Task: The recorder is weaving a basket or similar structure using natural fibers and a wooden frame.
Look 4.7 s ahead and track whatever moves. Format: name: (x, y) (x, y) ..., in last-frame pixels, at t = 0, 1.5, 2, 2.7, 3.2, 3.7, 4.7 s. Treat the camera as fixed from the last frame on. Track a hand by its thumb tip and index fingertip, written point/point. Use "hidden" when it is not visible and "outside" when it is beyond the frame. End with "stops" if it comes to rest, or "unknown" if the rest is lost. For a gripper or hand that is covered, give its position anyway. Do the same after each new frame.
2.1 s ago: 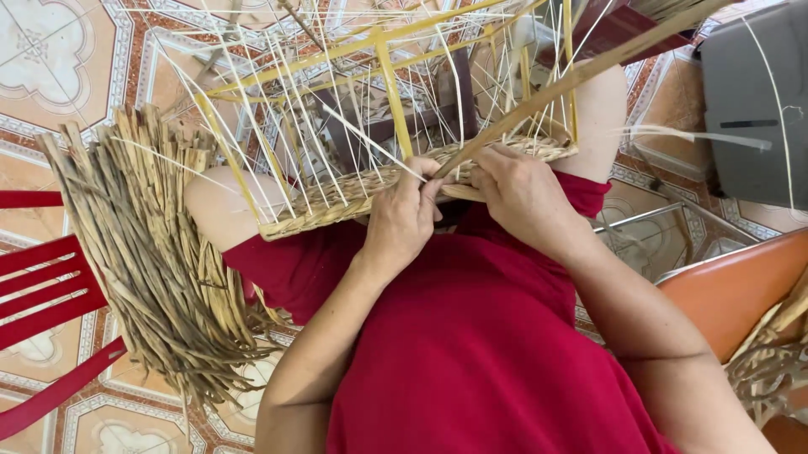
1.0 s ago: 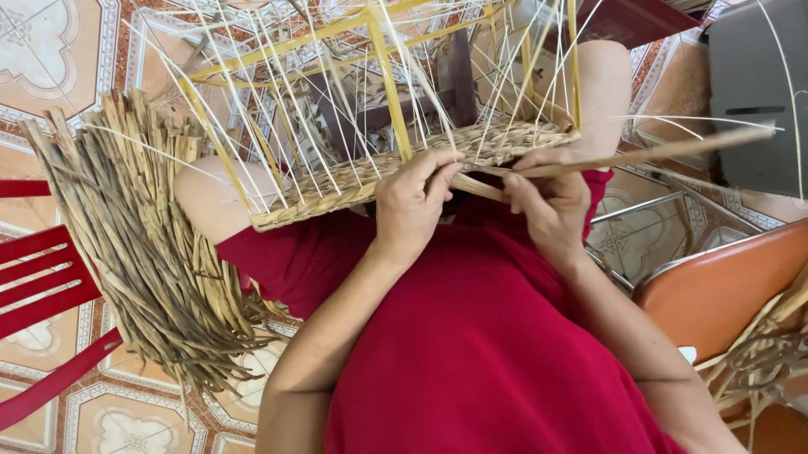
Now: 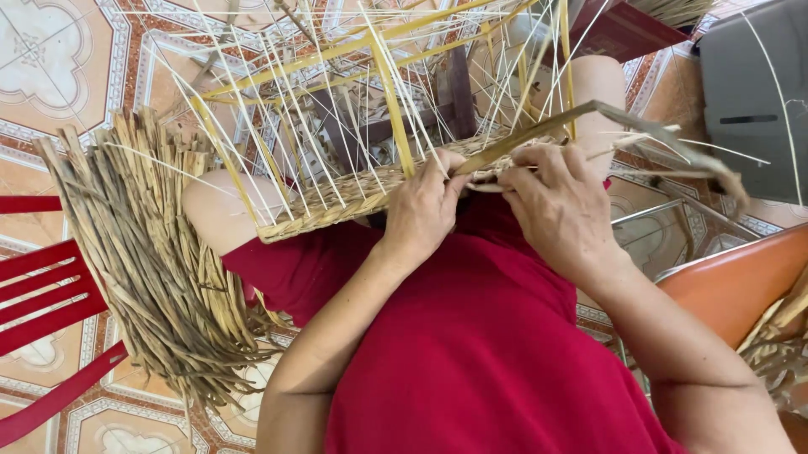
brown dried fiber strand: (587, 111) (590, 172) (585, 178) (549, 143) (599, 153) (596, 192) (605, 68)
left hand: (467, 174)/(457, 167) (475, 170)/(480, 161) (462, 182)/(450, 165) (476, 167)/(471, 165) (491, 160)/(490, 155) (507, 176)/(498, 148) (490, 158)/(481, 152)
right hand: (504, 199)/(504, 177) (536, 167)/(541, 156) (542, 174)/(531, 174) (515, 166)/(498, 155) (504, 157)/(515, 149) (515, 165)/(526, 160) (535, 180)/(524, 156)

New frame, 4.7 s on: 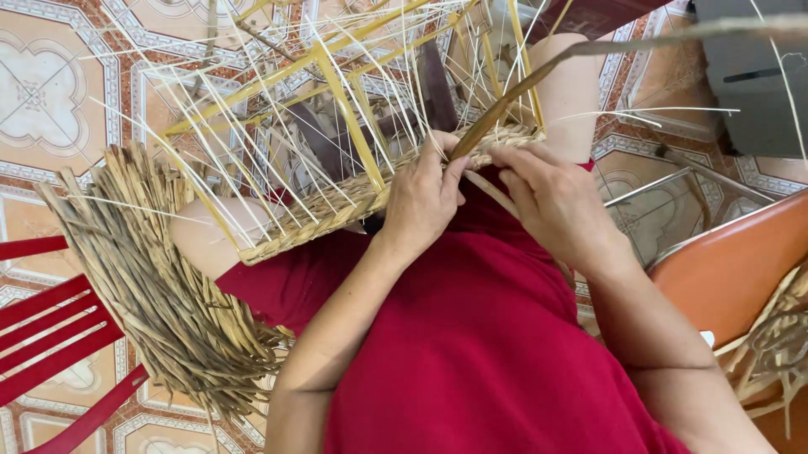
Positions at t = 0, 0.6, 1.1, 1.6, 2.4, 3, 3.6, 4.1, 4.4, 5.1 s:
brown dried fiber strand: (568, 53) (492, 78) (590, 129) (632, 177) (531, 112) (582, 135) (581, 142) (648, 123) (559, 75) (661, 116)
left hand: (465, 156)/(455, 151) (461, 140)/(463, 139) (483, 151)/(477, 147) (492, 158)/(489, 144) (493, 158)/(490, 149) (508, 135)/(500, 134) (506, 144)/(504, 132) (523, 159)/(517, 145) (505, 147)/(498, 137) (533, 156)/(539, 137)
right hand: (510, 175)/(495, 151) (496, 163)/(484, 155) (493, 144)/(516, 131) (520, 154)/(531, 150) (516, 143)/(505, 124) (526, 143)/(540, 127) (539, 156)/(541, 144) (564, 152)/(569, 137) (529, 146)/(532, 137) (555, 143)/(574, 129)

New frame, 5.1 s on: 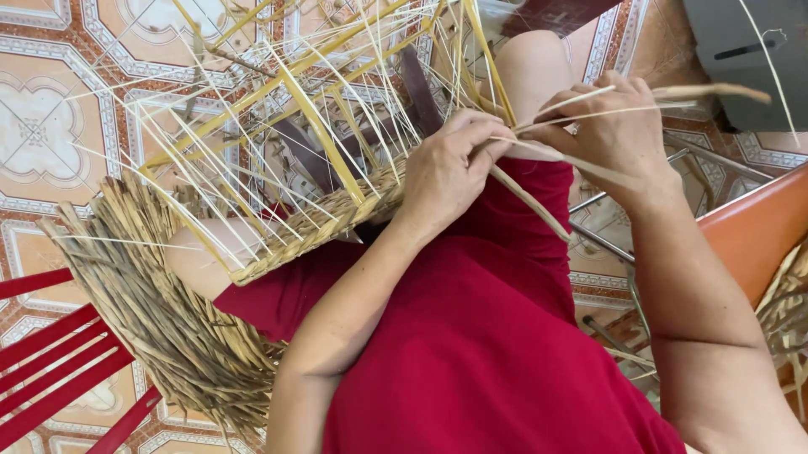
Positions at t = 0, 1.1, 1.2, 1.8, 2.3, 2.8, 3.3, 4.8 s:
yellow basket frame with woven base: (336, 141) (329, 134) (328, 130) (331, 133) (334, 141) (344, 157) (383, 129) (313, 152)
brown dried fiber strand: (631, 98) (554, 93) (531, 73) (529, 113) (551, 131) (547, 122) (544, 122) hidden
left hand: (506, 149)/(510, 129) (506, 143)/(497, 136) (507, 144)/(494, 139) (504, 119)/(495, 114) (500, 149)/(504, 127) (357, 232)/(351, 213) (175, 303)/(159, 309) (476, 182)/(479, 166)
right hand: (531, 134)/(548, 119) (536, 97)/(539, 81) (506, 89)/(515, 62) (516, 97)/(516, 56) (546, 128)/(557, 124) (577, 113)/(581, 101) (577, 112)/(572, 111) outside

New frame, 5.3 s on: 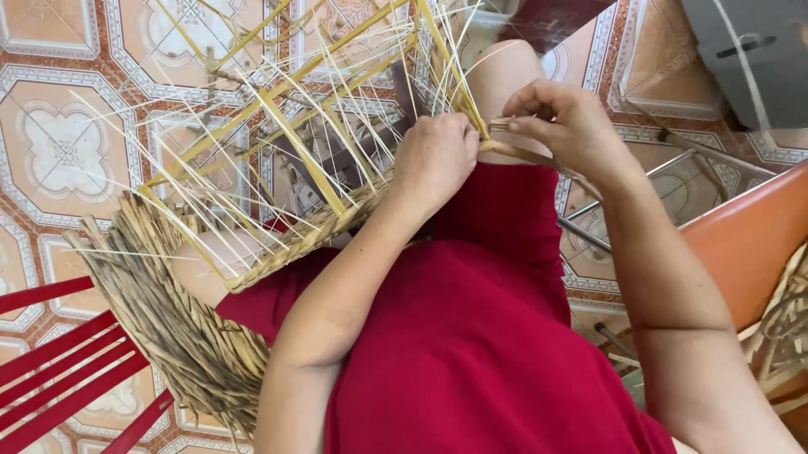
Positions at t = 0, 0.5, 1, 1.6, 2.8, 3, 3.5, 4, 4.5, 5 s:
yellow basket frame with woven base: (316, 149) (318, 151) (320, 150) (316, 151) (337, 158) (297, 169) (328, 136) (377, 222) (348, 227) (325, 293)
long dried fiber strand: (568, 170) (561, 168) (560, 171) (647, 78) (296, 176) (349, 231) (364, 285) (449, 382) (440, 381) (458, 436)
left hand: (476, 129)/(465, 140) (464, 126)/(467, 155) (477, 134)/(484, 145) (475, 134)/(482, 151) (47, 241)/(78, 280) (118, 292)/(139, 313) (143, 294)/(172, 305) (300, 364)/(303, 353) (290, 364)/(246, 357) (286, 369)/(274, 367)
right hand: (514, 124)/(510, 115) (498, 127)/(490, 124) (498, 134)/(495, 117) (523, 125)/(523, 120) (562, 44)/(476, 21) (550, 89)/(457, 65) (613, 49)/(520, 81) (557, 184)/(502, 199) (547, 164)/(534, 129) (458, 382)/(447, 383)

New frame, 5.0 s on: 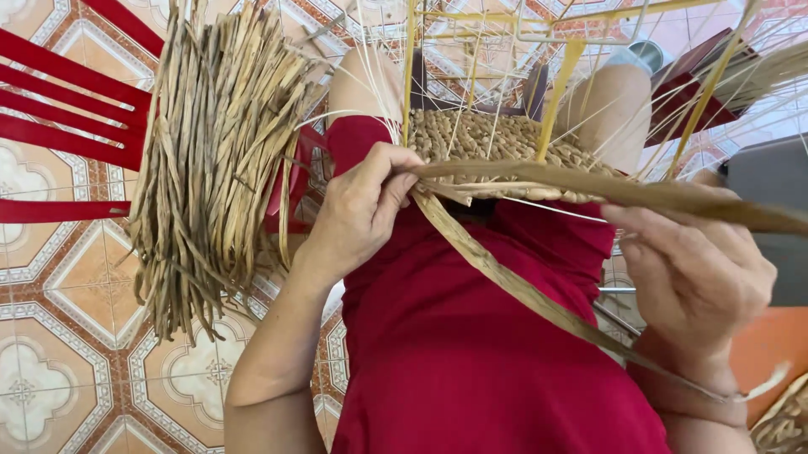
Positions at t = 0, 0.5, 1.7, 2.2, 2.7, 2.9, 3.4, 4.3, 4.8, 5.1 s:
long dried fiber strand: (543, 306) (551, 316) (561, 314) (556, 334) (555, 313) (555, 295) (605, 267) (563, 183) (542, 228) (546, 208)
left hand: (413, 176)/(415, 162) (410, 180)/(416, 168) (430, 187)/(444, 171) (431, 187)/(441, 175) (437, 183)/(444, 170) (437, 182)/(445, 171) (457, 206)/(459, 186) (445, 183)/(450, 165) (450, 188)/(452, 172) (448, 182)/(448, 165)
right hand: (624, 221)/(630, 205) (453, 188)/(446, 160) (512, 205)/(520, 189) (472, 254)/(495, 217) (468, 265)/(483, 231) (487, 262)/(487, 216) (527, 196)/(506, 182) (496, 185)/(502, 162) (498, 195)/(504, 177) (484, 190)/(475, 160)

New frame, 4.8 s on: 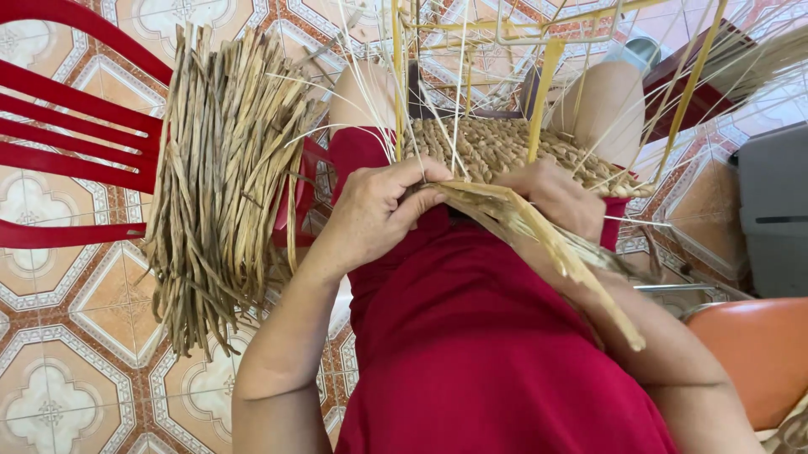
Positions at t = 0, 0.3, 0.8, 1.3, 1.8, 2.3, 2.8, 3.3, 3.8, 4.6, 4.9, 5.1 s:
long dried fiber strand: (537, 227) (540, 207) (555, 167) (601, 143) (553, 190) (560, 188) (544, 213) (520, 217) (530, 214) (570, 198) (579, 174) (561, 160)
left hand: (445, 192)/(445, 176) (443, 186)/(441, 169) (443, 185)/(440, 167) (465, 199)/(454, 179) (448, 178)/(429, 162) (454, 183)/(450, 169) (466, 187)/(460, 183) (456, 175)/(451, 169) (460, 179)/(464, 150) (490, 194)/(489, 170) (493, 185)/(487, 176) (490, 182)/(482, 173)
right hand: (493, 196)/(497, 179) (478, 192)/(468, 163) (549, 212)/(529, 215) (489, 179)/(487, 158) (500, 193)/(509, 187) (486, 257)/(496, 233) (524, 210)/(514, 192) (509, 191)/(501, 184) (544, 187)/(561, 175) (544, 211)/(551, 186) (539, 217)/(549, 193) (537, 211)/(542, 195)

